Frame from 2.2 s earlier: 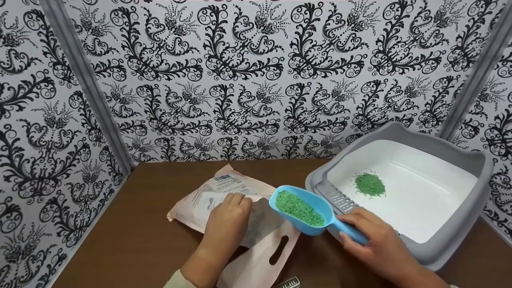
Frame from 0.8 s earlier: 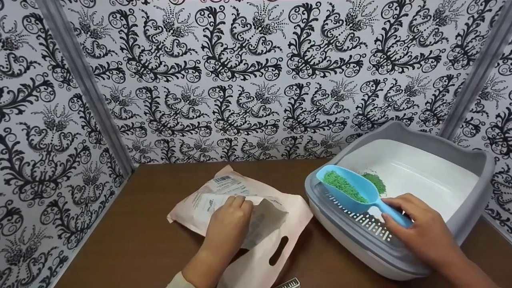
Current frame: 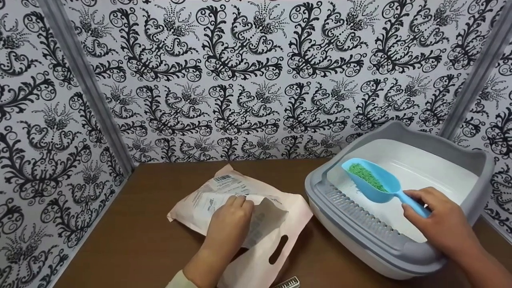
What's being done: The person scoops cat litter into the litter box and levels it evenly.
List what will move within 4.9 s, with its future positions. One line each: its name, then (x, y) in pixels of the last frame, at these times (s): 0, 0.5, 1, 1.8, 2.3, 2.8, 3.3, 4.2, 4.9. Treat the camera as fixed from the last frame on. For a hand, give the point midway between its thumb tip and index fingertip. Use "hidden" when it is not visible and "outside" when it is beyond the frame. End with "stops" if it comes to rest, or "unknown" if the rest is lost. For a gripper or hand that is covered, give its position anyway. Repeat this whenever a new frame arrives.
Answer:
blue plastic scoop: (378, 182) (390, 177) (401, 172) (411, 169) (413, 175) (413, 183) (413, 186) (419, 184) (418, 176)
right hand: (405, 203) (418, 196) (427, 188) (436, 181) (437, 183) (435, 188) (434, 190) (439, 189) (441, 186)

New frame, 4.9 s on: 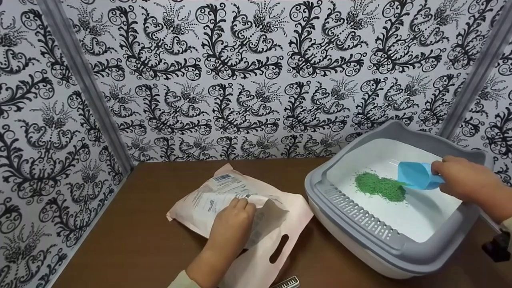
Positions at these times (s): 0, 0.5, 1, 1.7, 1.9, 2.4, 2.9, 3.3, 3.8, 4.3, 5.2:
blue plastic scoop: (418, 175) (416, 174) (402, 179) (389, 176) (385, 177) (371, 182) (359, 185) (352, 187) (336, 197) (312, 220) (277, 234)
right hand: (441, 185) (440, 185) (428, 188) (416, 190) (412, 192) (400, 199) (389, 204) (382, 207) (367, 216) (345, 235) (304, 242)

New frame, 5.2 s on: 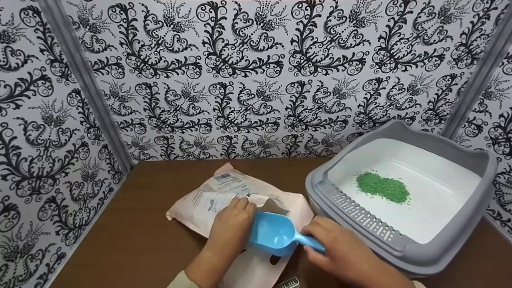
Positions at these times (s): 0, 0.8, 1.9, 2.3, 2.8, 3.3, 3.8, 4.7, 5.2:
blue plastic scoop: (278, 234) (270, 237) (261, 236) (257, 232) (254, 231) (251, 229) hidden hidden hidden
right hand: (305, 243) (294, 247) (283, 246) (275, 241) (269, 237) (262, 231) (254, 223) (254, 223) (254, 228)

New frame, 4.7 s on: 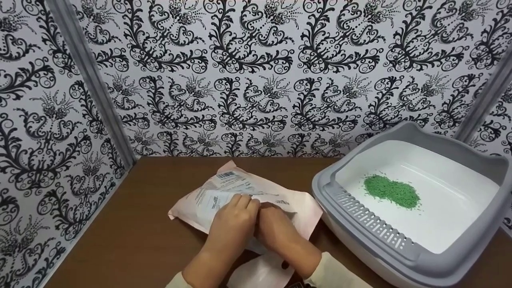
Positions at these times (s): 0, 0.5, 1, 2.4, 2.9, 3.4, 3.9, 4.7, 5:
blue plastic scoop: hidden hidden hidden (260, 235) (263, 237) (269, 237) (279, 234) (299, 229) (317, 214)
right hand: (258, 224) (257, 229) (253, 235) (276, 251) (280, 255) (293, 261) (307, 262) (337, 255) (354, 241)

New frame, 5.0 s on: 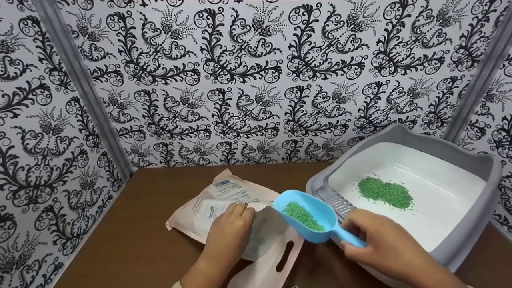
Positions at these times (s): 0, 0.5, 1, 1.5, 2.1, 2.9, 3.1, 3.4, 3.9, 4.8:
blue plastic scoop: (310, 218) (328, 199) (338, 194) (359, 186) (389, 187) (395, 194) (395, 198) (394, 196) (391, 192) (392, 184)
right hand: (346, 243) (357, 227) (366, 221) (383, 211) (415, 205) (421, 205) (419, 205) (419, 202) (416, 200) (419, 196)

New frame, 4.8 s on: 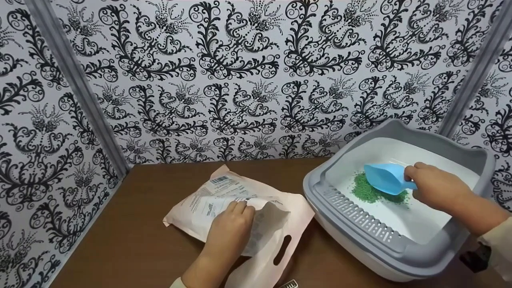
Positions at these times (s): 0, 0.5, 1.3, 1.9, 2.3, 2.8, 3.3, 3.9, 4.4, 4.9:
blue plastic scoop: (388, 178) (381, 180) (378, 177) (360, 187) (352, 190) (325, 211) (295, 233) (272, 236) (262, 232) (258, 227)
right hand: (414, 190) (406, 192) (407, 194) (391, 204) (382, 209) (356, 229) (325, 245) (295, 245) (277, 238) (270, 232)

